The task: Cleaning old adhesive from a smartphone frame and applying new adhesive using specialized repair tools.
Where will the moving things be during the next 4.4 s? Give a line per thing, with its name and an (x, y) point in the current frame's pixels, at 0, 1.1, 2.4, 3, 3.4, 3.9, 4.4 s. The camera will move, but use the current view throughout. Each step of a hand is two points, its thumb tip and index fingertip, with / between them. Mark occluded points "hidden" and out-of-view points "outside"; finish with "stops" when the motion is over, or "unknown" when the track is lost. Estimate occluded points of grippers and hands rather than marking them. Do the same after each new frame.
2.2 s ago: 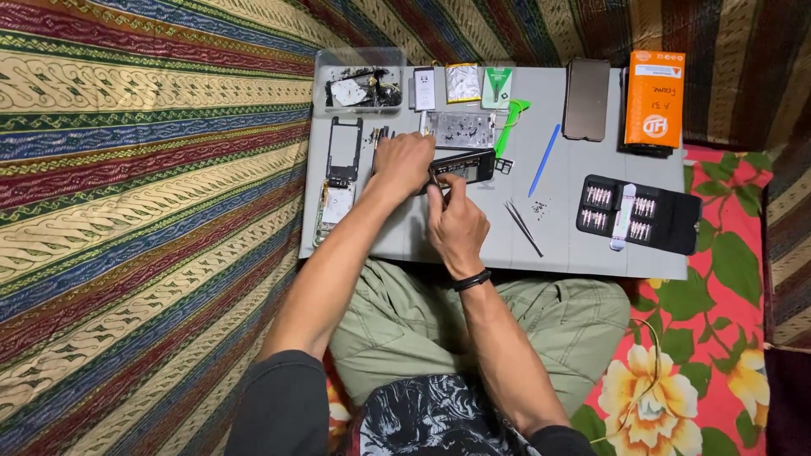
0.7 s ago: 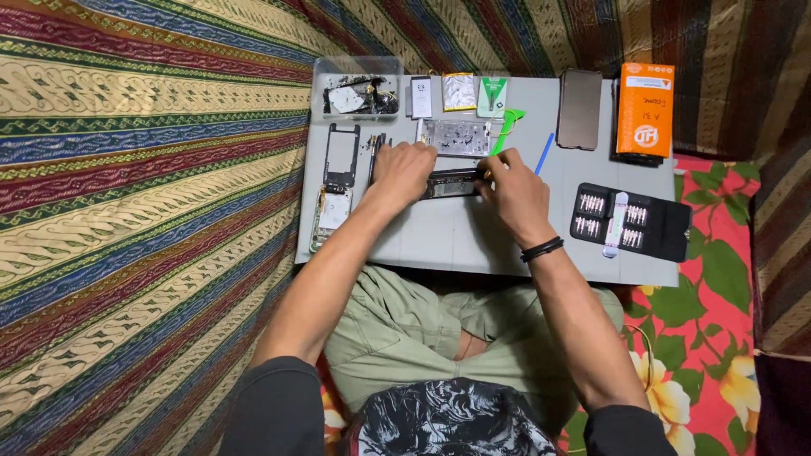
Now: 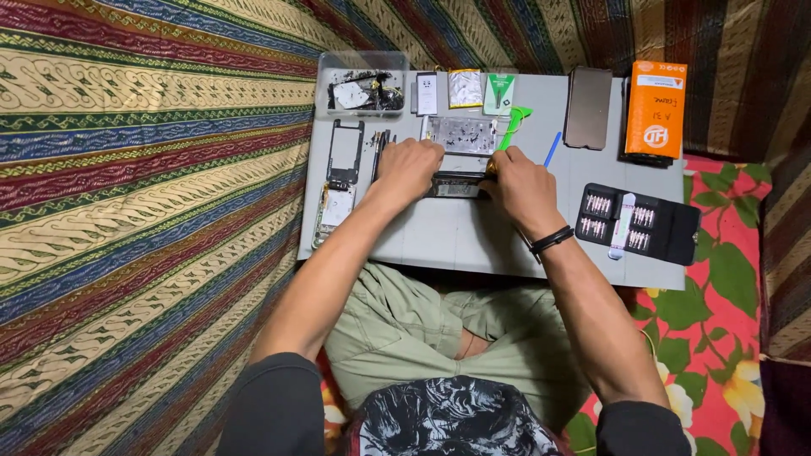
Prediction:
gold precision screwdriver: (490, 167) (492, 165) (465, 203) (462, 199) (460, 197) (569, 229) (557, 215)
metal tweezers: (525, 239) hidden (454, 187) (449, 181) (453, 180) (556, 223) (544, 212)
right hand: (491, 187)/(500, 168) (488, 185)/(500, 168) (460, 200)/(468, 197) (455, 190)/(463, 194) (461, 188)/(465, 196) (561, 239)/(571, 237) (551, 223)/(560, 224)

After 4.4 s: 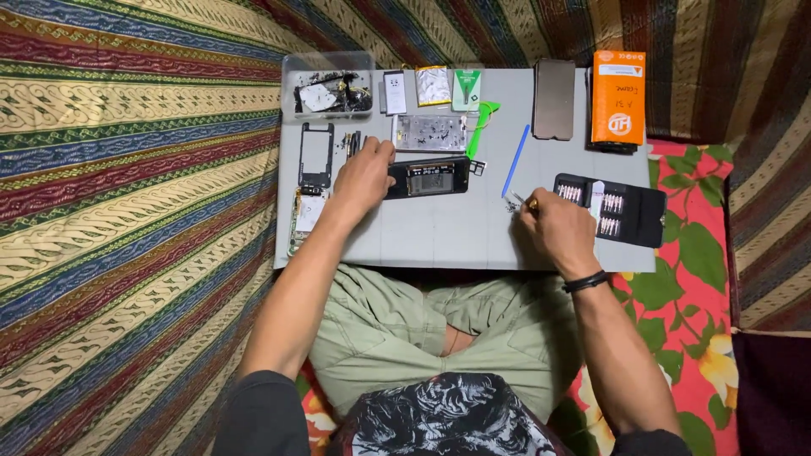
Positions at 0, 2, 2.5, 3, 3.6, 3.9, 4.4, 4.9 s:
black smartphone: (424, 177) (429, 183) (426, 182) (432, 201) (461, 220) (461, 225) (455, 220) (453, 221)
gold precision screwdriver: (531, 204) hidden hidden hidden (526, 216) (498, 228) (482, 223) (476, 223)
metal tweezers: (518, 203) (546, 172) stops
left hand: (390, 179)/(387, 162) (392, 187)/(391, 170) (390, 187)/(391, 169) (397, 205)/(399, 200) (450, 257)/(439, 209) (448, 262)/(453, 194) (446, 253)/(446, 192) (450, 251)/(443, 192)

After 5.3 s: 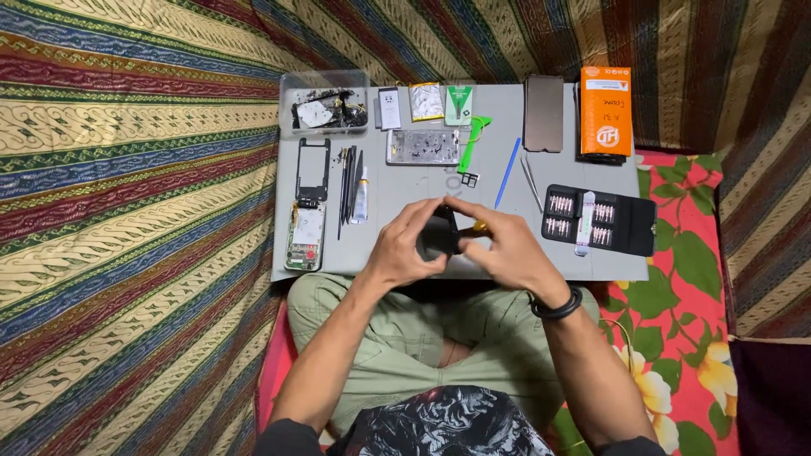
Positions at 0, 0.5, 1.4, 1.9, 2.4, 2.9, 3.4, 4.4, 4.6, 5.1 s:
black smartphone: (441, 232) (439, 232) (422, 218) (424, 221) (429, 220) (434, 220) (429, 221) (413, 220) (411, 220) (408, 227)
gold precision screwdriver: (478, 228) (483, 220) (533, 206) (588, 171) (584, 176) (569, 200) stops
flat metal pry tool: (584, 223) (584, 223) (584, 223) (584, 223) (584, 223) (584, 217) (553, 204) (469, 218) (467, 217) (457, 220)
left hand: (445, 254)/(440, 198) (441, 248)/(453, 208) (436, 238)/(419, 183) (439, 242)/(422, 187) (442, 243)/(426, 188) (446, 241)/(432, 188) (444, 240)/(434, 189) (437, 231)/(441, 191) (430, 226)/(444, 192) (425, 227)/(445, 203)
right hand: (467, 244)/(449, 196) (467, 236)/(462, 222) (525, 211)/(523, 201) (579, 181)/(589, 158) (578, 180)/(586, 170) (579, 222)/(592, 211) (544, 220)/(544, 205) (476, 235)/(466, 212) (471, 229)/(463, 208) (462, 232)/(456, 213)

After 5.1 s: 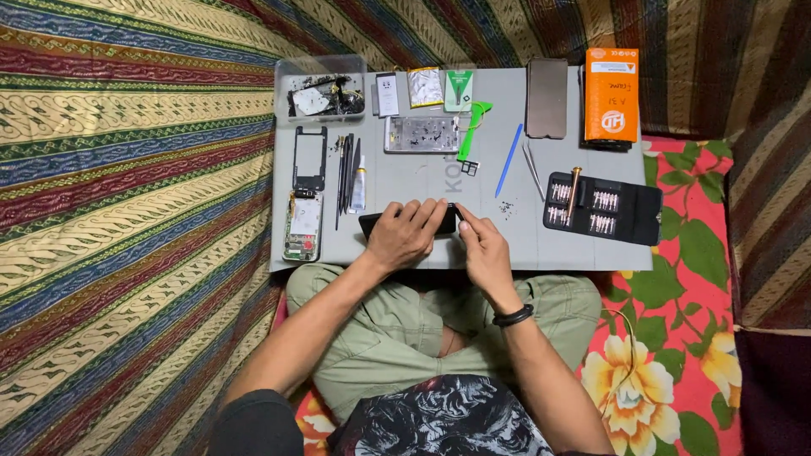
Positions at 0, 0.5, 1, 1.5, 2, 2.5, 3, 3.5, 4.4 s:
black smartphone: (408, 220) (408, 222) (408, 222) (424, 225) (437, 221) stops
flat metal pry tool: (457, 214) (455, 213) (455, 214) hidden hidden hidden hidden (482, 222) (475, 240)
left hand: (426, 221)/(446, 196) (425, 222)/(448, 197) (426, 229)/(447, 199) (443, 240)/(455, 200) (457, 234)/(462, 195) (457, 236)/(457, 196) (451, 239)/(448, 199) (448, 237)/(434, 196) (459, 243)/(430, 182)
right hand: (464, 226)/(457, 206) (460, 220)/(452, 201) (459, 220)/(452, 209) (470, 221)/(464, 216) (479, 217)/(480, 217) (476, 220)/(476, 220) (473, 225)/(475, 223) (484, 228)/(485, 213) (470, 235)/(464, 216)

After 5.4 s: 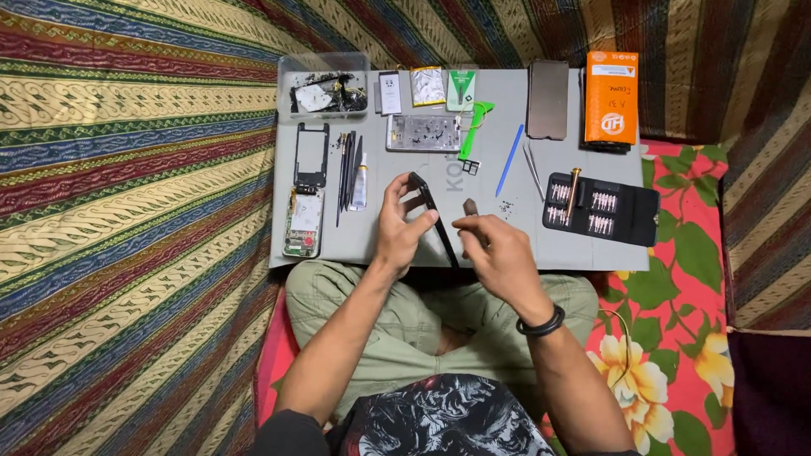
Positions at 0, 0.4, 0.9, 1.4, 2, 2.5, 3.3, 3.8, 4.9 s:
black smartphone: (435, 219) (425, 210) (420, 204) (416, 210) (403, 208) (404, 212) (409, 216) (412, 221) (408, 206)
flat metal pry tool: (475, 224) (474, 240) (454, 239) (449, 245) (466, 240) (458, 244) (457, 242) hidden (508, 241)
left hand: (437, 215)/(412, 176) (420, 201)/(380, 172) (429, 213)/(365, 185) (429, 226)/(355, 199) (406, 225)/(329, 200) (414, 230)/(336, 203) (431, 239)/(341, 214) (439, 243)/(347, 228) (381, 200)/(347, 181)
right hand: (463, 235)/(454, 224) (466, 236)/(469, 219) (450, 245)/(460, 237) (441, 247)/(451, 230) (458, 242)/(466, 225) (450, 245)/(456, 228) (444, 241)/(453, 225) (449, 238)/(454, 227) (468, 238)/(478, 213)

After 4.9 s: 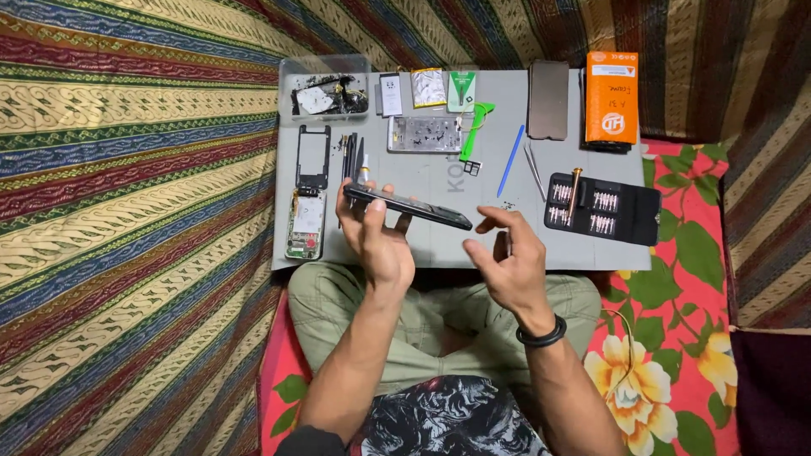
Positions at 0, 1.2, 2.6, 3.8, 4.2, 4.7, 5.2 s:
black smartphone: (408, 206) (441, 218) (430, 200) (417, 203) (410, 202) (413, 202) (419, 199)
flat metal pry tool: (508, 241) (471, 235) (478, 250) (485, 256) stops
left hand: (382, 200)/(348, 181) (450, 240)/(434, 185) (423, 189)/(399, 175) (403, 187)/(384, 185) (403, 191)/(365, 185) (409, 188)/(366, 176) (435, 199)/(371, 176)
right hand: (468, 238)/(478, 213) (463, 235)/(457, 213) (454, 235)/(455, 216) (469, 238)/(467, 217) (464, 236)/(464, 218) (466, 240)/(468, 220) (473, 243)/(471, 223)

